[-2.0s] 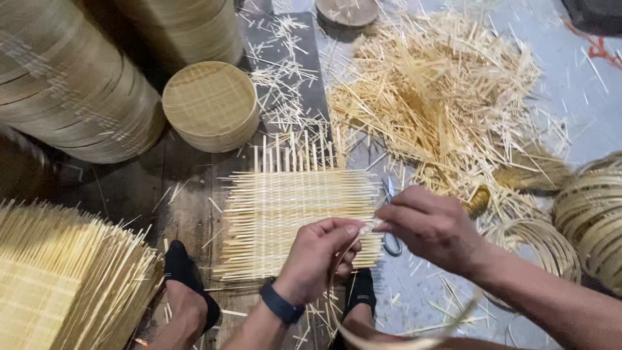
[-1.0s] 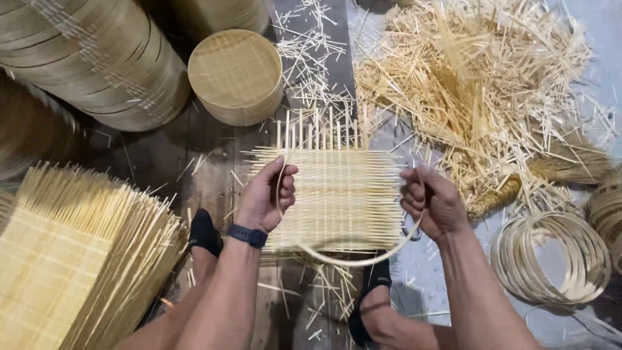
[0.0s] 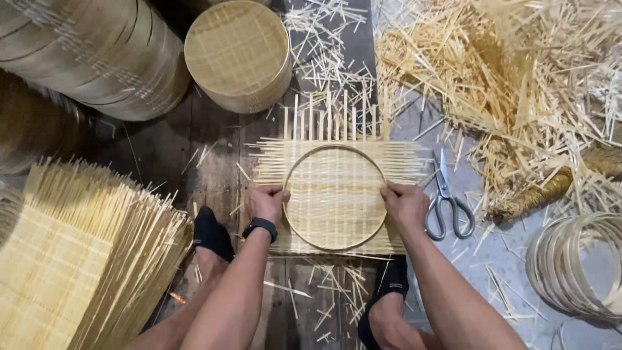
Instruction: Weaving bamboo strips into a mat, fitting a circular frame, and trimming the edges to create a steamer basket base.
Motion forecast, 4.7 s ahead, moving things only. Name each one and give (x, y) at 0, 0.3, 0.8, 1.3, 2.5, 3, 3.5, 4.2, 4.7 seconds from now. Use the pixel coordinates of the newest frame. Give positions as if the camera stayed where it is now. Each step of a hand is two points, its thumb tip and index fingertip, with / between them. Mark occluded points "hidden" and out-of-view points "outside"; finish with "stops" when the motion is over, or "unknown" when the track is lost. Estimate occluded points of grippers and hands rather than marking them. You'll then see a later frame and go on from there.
thin bamboo hoop: (336, 197) (334, 195) (336, 197) (338, 207) (335, 199) (333, 192) (331, 204) (363, 213) (342, 205)
woven bamboo mat: (336, 197) (336, 197) (336, 197) (337, 200) (336, 193) (334, 187) (332, 199) (368, 212) (345, 204)
round wooden mold with block handle: hidden hidden hidden hidden hidden hidden hidden (364, 211) (342, 205)
left hand: (285, 190)/(280, 186) (286, 192)/(278, 189) (287, 191)/(279, 189) (315, 164)/(309, 154) (332, 144)/(327, 156) (329, 142)/(323, 150) (308, 150)/(302, 163) (344, 229)/(357, 226) (363, 218)/(338, 178)
right hand: (384, 187)/(389, 179) (385, 189)/(389, 182) (385, 191)/(390, 185) (340, 219)/(358, 188) (349, 147)/(352, 145) (365, 148)/(363, 167) (369, 153)/(366, 169) (463, 239)/(467, 239) (433, 236)/(449, 224)

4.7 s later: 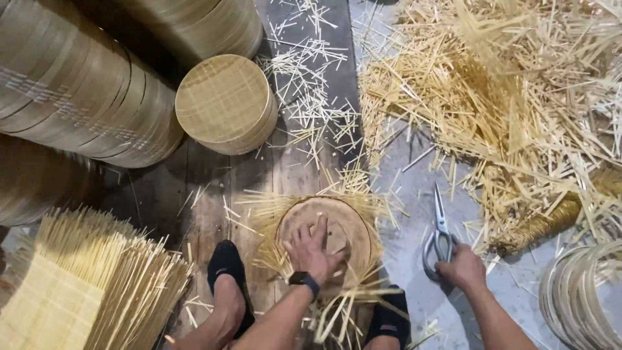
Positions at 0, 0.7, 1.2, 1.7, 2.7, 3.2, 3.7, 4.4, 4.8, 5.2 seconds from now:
thin bamboo hoop: (327, 243) (334, 243) (340, 250) (339, 253) (336, 253) (335, 251) (336, 250) (330, 253) stops
woven bamboo mat: (327, 243) (334, 243) (340, 250) (339, 253) (336, 253) (335, 251) (336, 250) (330, 254) stops
round wooden mold with block handle: (327, 242) (335, 242) (341, 250) (340, 253) (337, 253) (336, 251) (336, 250) (330, 253) stops
metal scissors: (441, 233) (401, 243) (402, 232) (406, 230) (403, 228) (401, 228) (400, 225) (397, 230) (398, 227) (394, 224)
left hand: (349, 255)/(322, 215) (370, 257)/(322, 207) (359, 257)/(339, 211) (352, 282)/(349, 220) (345, 268)/(321, 222) (332, 265)/(332, 225) (366, 263)/(336, 226) (357, 269)/(332, 224) (352, 258)/(314, 221) (345, 265)/(319, 219)
right hand: (440, 266)/(457, 252) (405, 262)/(422, 246) (410, 248)/(424, 234) (422, 244)/(429, 235) (423, 246)/(429, 234) (421, 247)/(425, 232) (412, 236)/(416, 222) (414, 240)/(416, 232) (411, 240)/(417, 231) (407, 238)/(413, 226)

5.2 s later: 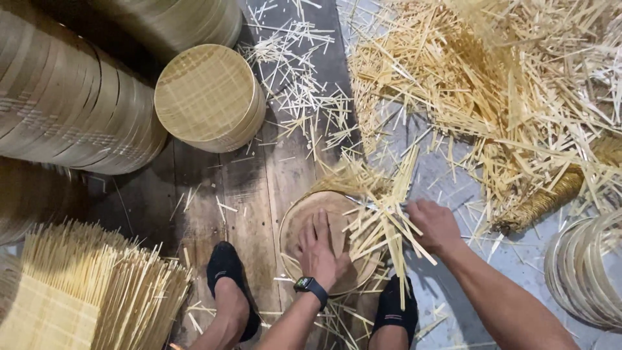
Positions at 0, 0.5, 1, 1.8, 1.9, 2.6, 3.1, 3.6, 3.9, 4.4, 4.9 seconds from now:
thin bamboo hoop: (329, 243) (328, 243) (325, 245) (332, 250) (329, 248) (333, 250) (333, 251) (332, 255) (334, 257) (335, 247) (338, 234)
woven bamboo mat: (329, 243) (328, 243) (325, 245) (332, 250) (329, 248) (333, 250) (333, 251) (332, 255) (334, 257) (335, 247) (338, 234)
round wooden mold with block handle: (329, 243) (328, 243) (326, 244) (332, 251) (329, 250) (332, 253) (332, 253) (332, 255) (334, 257) (336, 245) (337, 230)
metal scissors: (394, 210) (400, 220) (392, 218) (477, 263) (472, 285) (444, 196) stops
left hand: (346, 255)/(317, 210) (339, 258)/(328, 210) (334, 267)/(342, 219) (318, 229)/(300, 212) (313, 213)/(298, 199) (348, 200)/(342, 198) (344, 194)/(339, 193) (292, 230)/(289, 228) (290, 239)/(286, 238) (298, 267)/(292, 267) (326, 281)/(326, 279)
right hand: (408, 224)/(412, 211) (418, 223)/(422, 216) (405, 231)/(413, 219) (478, 277)/(488, 270) (483, 300)/(488, 301) (417, 228)/(433, 215) (380, 238)/(383, 237) (381, 253)/(380, 254) (380, 263)/(382, 271) (380, 258)/(381, 257) (372, 263)/(373, 271)

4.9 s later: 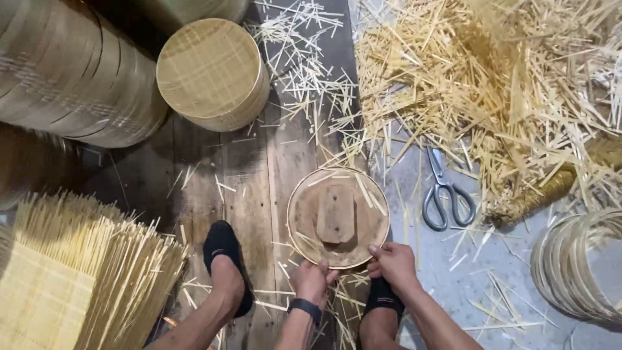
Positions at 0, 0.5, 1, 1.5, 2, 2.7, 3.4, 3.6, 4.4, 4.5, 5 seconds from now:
thin bamboo hoop: (338, 218) (329, 223) (366, 202) (283, 191) (326, 215) (337, 178) (211, 69) stops
woven bamboo mat: (338, 218) (329, 223) (366, 202) (283, 191) (326, 215) (337, 178) (211, 69) stops
round wooden mold with block handle: (337, 216) (340, 228) (378, 217) (365, 227) (349, 271) (323, 226) stops
woven bamboo mat: (42, 297) (42, 297) (42, 297) (42, 297) (42, 297) (42, 297) (42, 297) (42, 297) (41, 294) (42, 286) (66, 290)
left hand: (325, 263)/(325, 262) (309, 216)/(301, 197) (342, 203)/(340, 184) (222, 161)/(227, 184) (277, 173)/(281, 178) (304, 232)/(316, 219) (226, 130)/(229, 111) (222, 126)/(216, 101) (105, 309)/(82, 305) (78, 302)/(70, 301) (138, 291)/(106, 284)
right hand: (371, 247)/(372, 255) (325, 259)/(356, 197) (381, 231)/(384, 211) (391, 234)/(384, 224) (384, 243)/(370, 246) (381, 257)/(376, 251) (386, 260)/(381, 255) (387, 258)/(384, 254) (375, 250)/(373, 247) (376, 251)/(373, 247) (371, 246)/(369, 242)

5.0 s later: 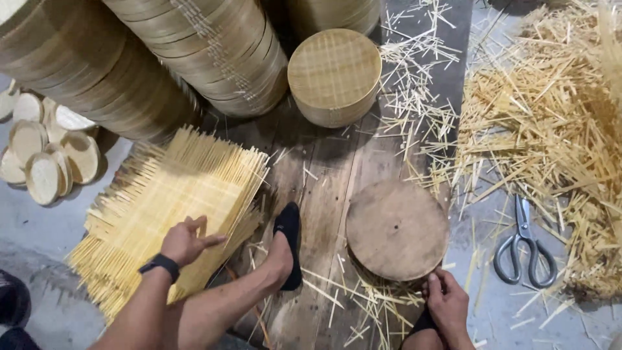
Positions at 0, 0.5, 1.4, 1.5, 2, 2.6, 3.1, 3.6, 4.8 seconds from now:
woven bamboo mat: (170, 219) (328, 161) (402, 233) (405, 231) (404, 232) (412, 229) stops
left hand: (220, 240)/(195, 226) (331, 274)/(345, 242) (366, 249)/(349, 222) (367, 251)/(349, 223) (368, 252)/(390, 226) (380, 260)/(407, 243) (381, 275)/(409, 241) (379, 272)/(406, 240) (353, 193)/(370, 194)
right hand: (431, 277)/(429, 272) (471, 273)/(449, 266) (428, 266)/(450, 251) (426, 266)/(451, 251) (431, 264)/(454, 249) outside outside outside (557, 191)/(523, 199)

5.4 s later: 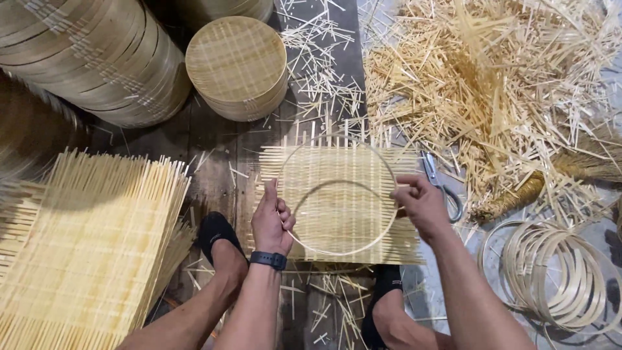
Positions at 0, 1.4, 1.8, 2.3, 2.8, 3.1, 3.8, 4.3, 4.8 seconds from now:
woven bamboo mat: (340, 202) (340, 202) (340, 202) (340, 202) (340, 204) (339, 209) (336, 214) (332, 206) (330, 212)
thin bamboo hoop: (339, 196) (336, 203) (332, 217) (344, 212) (341, 215) (339, 218) (336, 217) (332, 211) (329, 215)
left hand: (268, 187)/(279, 181) (291, 202)/(284, 196) (285, 213)/(279, 209) (337, 166)/(336, 160) (336, 164)/(335, 161) (335, 173)/(334, 166) (332, 165)/(323, 172) (306, 151)/(305, 145) (299, 169)/(294, 178)
right hand: (393, 190)/(391, 182) (382, 199)/(387, 192) (381, 211)/(386, 206) (314, 262)/(318, 220) (319, 254)/(318, 220) (315, 252)/(317, 215) (355, 167)/(350, 170) (321, 153)/(330, 171) (348, 156)/(350, 146)

